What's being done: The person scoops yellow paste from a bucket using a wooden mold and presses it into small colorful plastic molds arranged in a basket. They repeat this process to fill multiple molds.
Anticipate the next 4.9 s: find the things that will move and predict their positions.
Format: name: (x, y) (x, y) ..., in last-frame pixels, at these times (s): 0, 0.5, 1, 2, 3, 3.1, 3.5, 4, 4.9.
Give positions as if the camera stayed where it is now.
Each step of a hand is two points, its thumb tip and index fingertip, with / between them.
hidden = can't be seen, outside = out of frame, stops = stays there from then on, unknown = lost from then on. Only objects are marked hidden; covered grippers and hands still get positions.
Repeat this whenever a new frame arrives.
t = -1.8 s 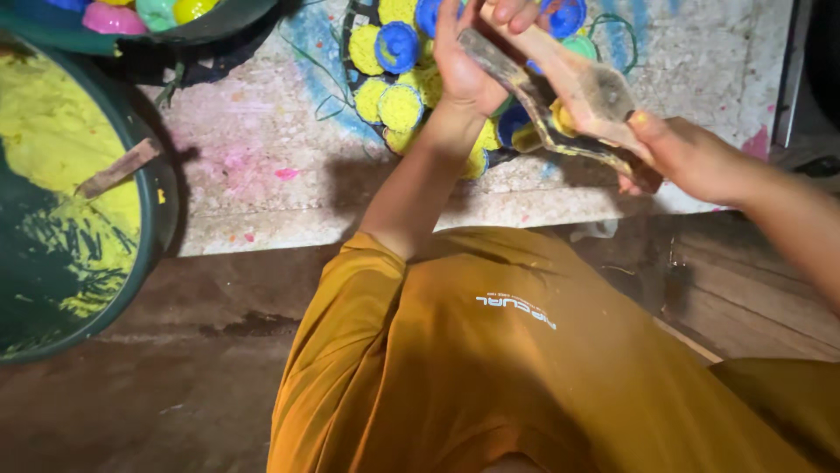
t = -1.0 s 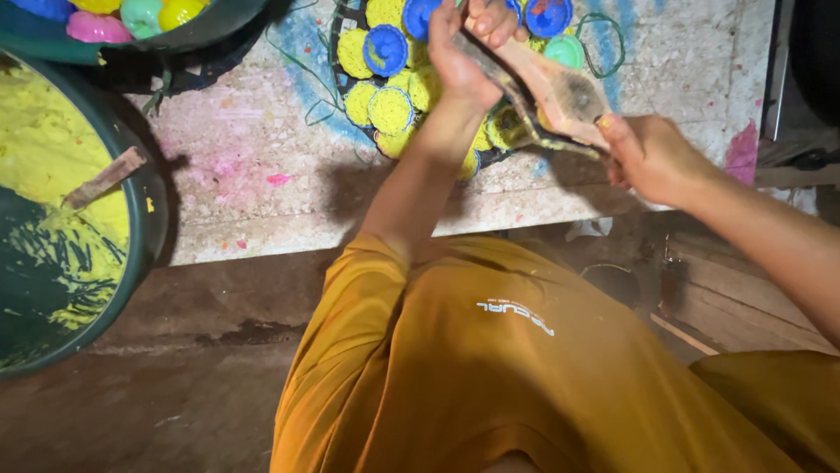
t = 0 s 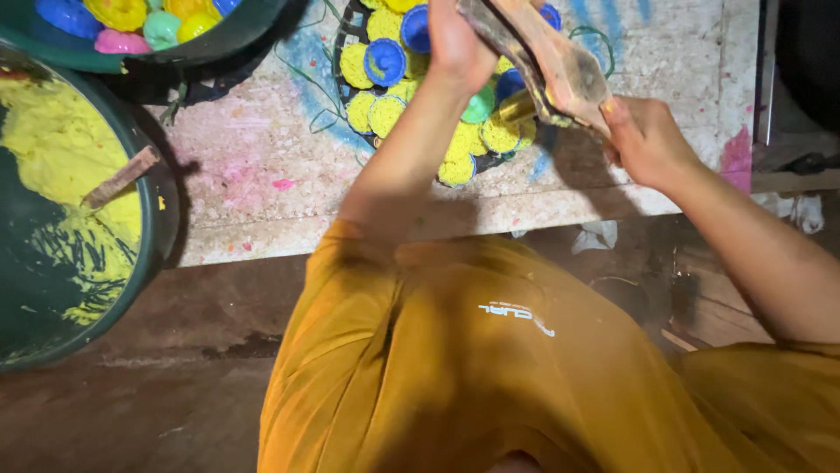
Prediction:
wooden dough press with brass nozzle: (564, 79) (605, 58) (423, 337) outside outside outside outside outside outside
flat wooden stick: (121, 179) (121, 179) (121, 179) (121, 179) (143, 242) (143, 254) (29, 237) outside outside
left hand: outside (472, 138)/(506, 91) (424, 353)/(460, 329) outside outside outside outside outside outside
right hand: (616, 101)/(611, 140) (639, 99)/(614, 125) (490, 292)/(500, 257) outside (109, 261)/(102, 263) (111, 277)/(95, 285) outside outside outside

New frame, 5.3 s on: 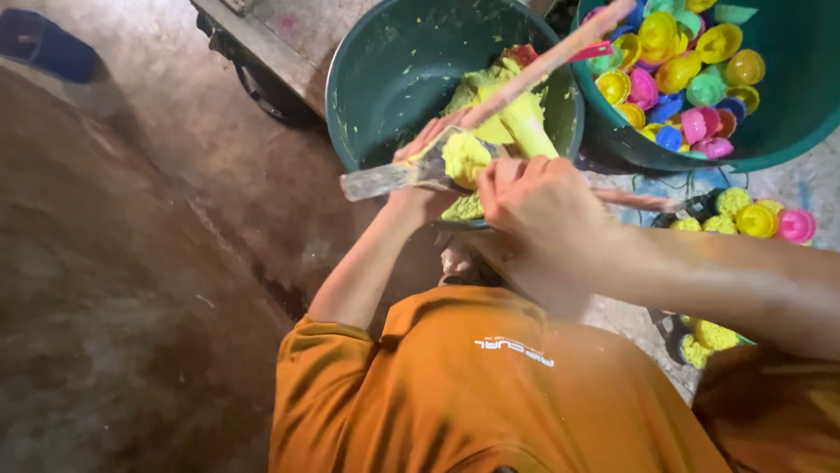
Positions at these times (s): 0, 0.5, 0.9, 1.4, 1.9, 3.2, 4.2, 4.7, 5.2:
wooden dough press with brass nozzle: (462, 148) (426, 98) (428, 87) (446, 97) outside outside outside outside outside
flat wooden stick: (606, 196) (462, 102) (490, 121) (535, 192) (508, 197) stops
left hand: (474, 172)/(471, 120) (444, 103)/(423, 60) (436, 101)/(426, 72) (451, 147)/(447, 113) (769, 386)/(779, 352) outside outside (823, 268)/outside unknown
right hand: (544, 192)/(533, 176) (505, 165)/(490, 117) (511, 153)/(505, 125) (570, 185)/(564, 131) outside outside/(838, 470) outside/(822, 461) outside/(831, 462) outside

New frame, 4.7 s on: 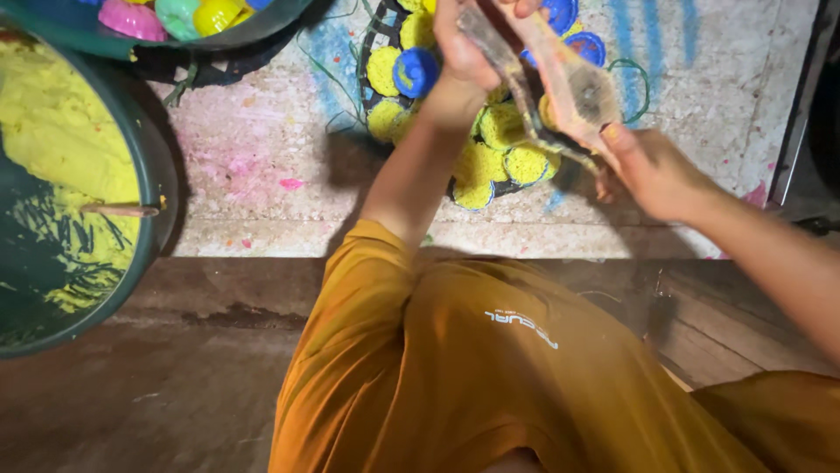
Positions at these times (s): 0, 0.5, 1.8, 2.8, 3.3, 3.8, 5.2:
wooden dough press with brass nozzle: (567, 99) (571, 75) (717, 140) (711, 53) (729, 56) stops
round black basket of colorful molds: (486, 99) (486, 99) (486, 99) (486, 99) (486, 99) (515, 106) (619, 150)
right hand: (605, 126)/(592, 178) (622, 113)/(608, 154) (729, 210)/(693, 156) (682, 118)/(740, 94) (656, 123)/(652, 122) (766, 177)/(771, 170) (566, 282)/(548, 289)

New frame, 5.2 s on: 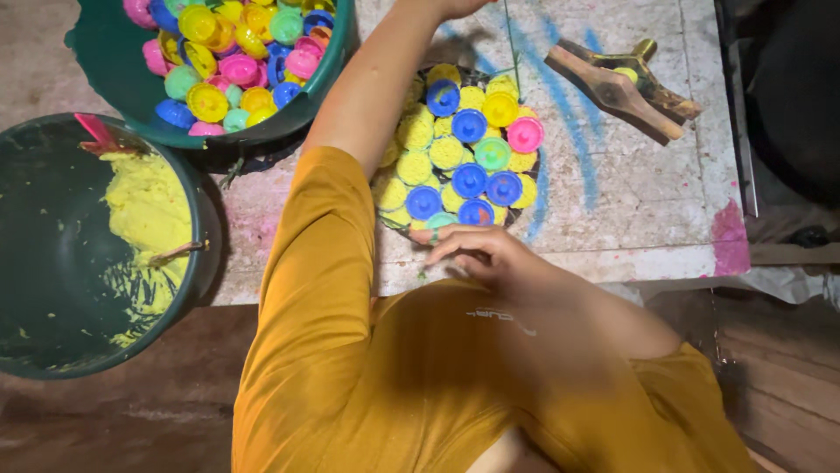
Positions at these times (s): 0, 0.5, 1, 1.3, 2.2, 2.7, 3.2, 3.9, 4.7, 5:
wooden dough press with brass nozzle: (622, 85) (622, 85) (622, 85) (622, 85) (638, 61) (450, 165) (424, 163) (420, 161) (422, 155) (427, 150)
round black basket of colorful molds: (453, 151) (429, 157) (424, 166) stops
right hand: (461, 266)/(434, 266) (453, 255)/(411, 253) (433, 92)/(445, 89) (445, 96)/(457, 91) (629, 119)/(637, 104) (495, 157)/(513, 199) (458, 163)/(495, 184) (450, 164)/(481, 180) (452, 155)/(482, 169) (461, 156)/(489, 177)

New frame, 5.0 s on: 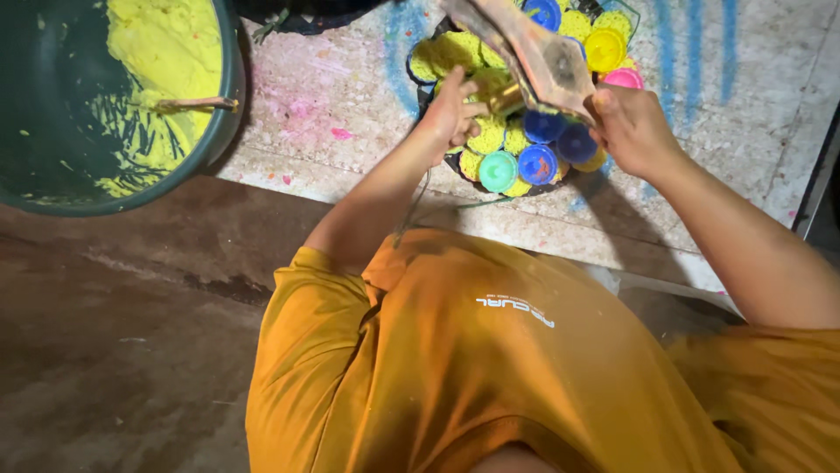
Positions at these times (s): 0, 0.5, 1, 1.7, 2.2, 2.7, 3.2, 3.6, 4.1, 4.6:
wooden dough press with brass nozzle: (549, 68) (607, 49) (430, 290) (114, 290) (82, 173) (70, 183) (60, 180) (46, 200) outside outside
flat wooden stick: (197, 104) (197, 104) (197, 104) (197, 104) (197, 104) (197, 104) (197, 104) (197, 104) (159, 86) (81, 40)
left hand: (459, 77)/(475, 86) (484, 147)/(504, 90) (458, 276)/(495, 248) (143, 298)/(152, 257) (154, 225)/(151, 212) (144, 235)/(140, 213) (132, 222)/(110, 192) (120, 218)/(80, 206) (16, 177)/outside (22, 185)/outside
right hand: (601, 95)/(599, 131) (658, 88)/(622, 120) (486, 299)/(498, 207) (288, 279)/(300, 242) (50, 119)/outside (71, 191)/(15, 211) (273, 58)/(255, 15) (249, 77)/(216, 40) (179, 87)/(151, 52) (95, 5)/outside

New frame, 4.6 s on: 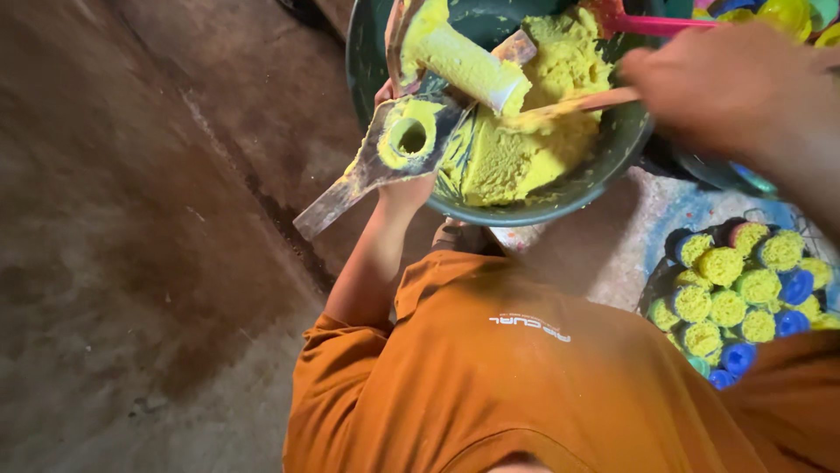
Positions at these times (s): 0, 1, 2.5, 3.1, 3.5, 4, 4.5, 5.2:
wooden dough press with brass nozzle: (413, 121) (401, 136) (380, 134) (361, 152) (365, 149) (369, 130) (373, 124) (384, 89)
flat wooden stick: (604, 101) (715, 56) stops
red plastic spatula: (650, 25) (553, 42) (432, 34) (427, 99) (426, 31) (452, 100) (456, 88) (549, 68)
left hand: (446, 127)/(415, 88) (422, 139)/(391, 97) (420, 150)/(418, 130) (404, 155)/(405, 138) (410, 162)/(409, 147) (409, 142)/(411, 128) (408, 133)/(406, 118) (419, 103)/(411, 84)
right hand: (646, 100)/(648, 96) (596, 40)/(592, 36) (447, 38)/(447, 47) (450, 105)/(421, 116) (422, 49)/(423, 47) (457, 82)/(457, 81) (458, 75)/(464, 75) (565, 84)/(564, 74)

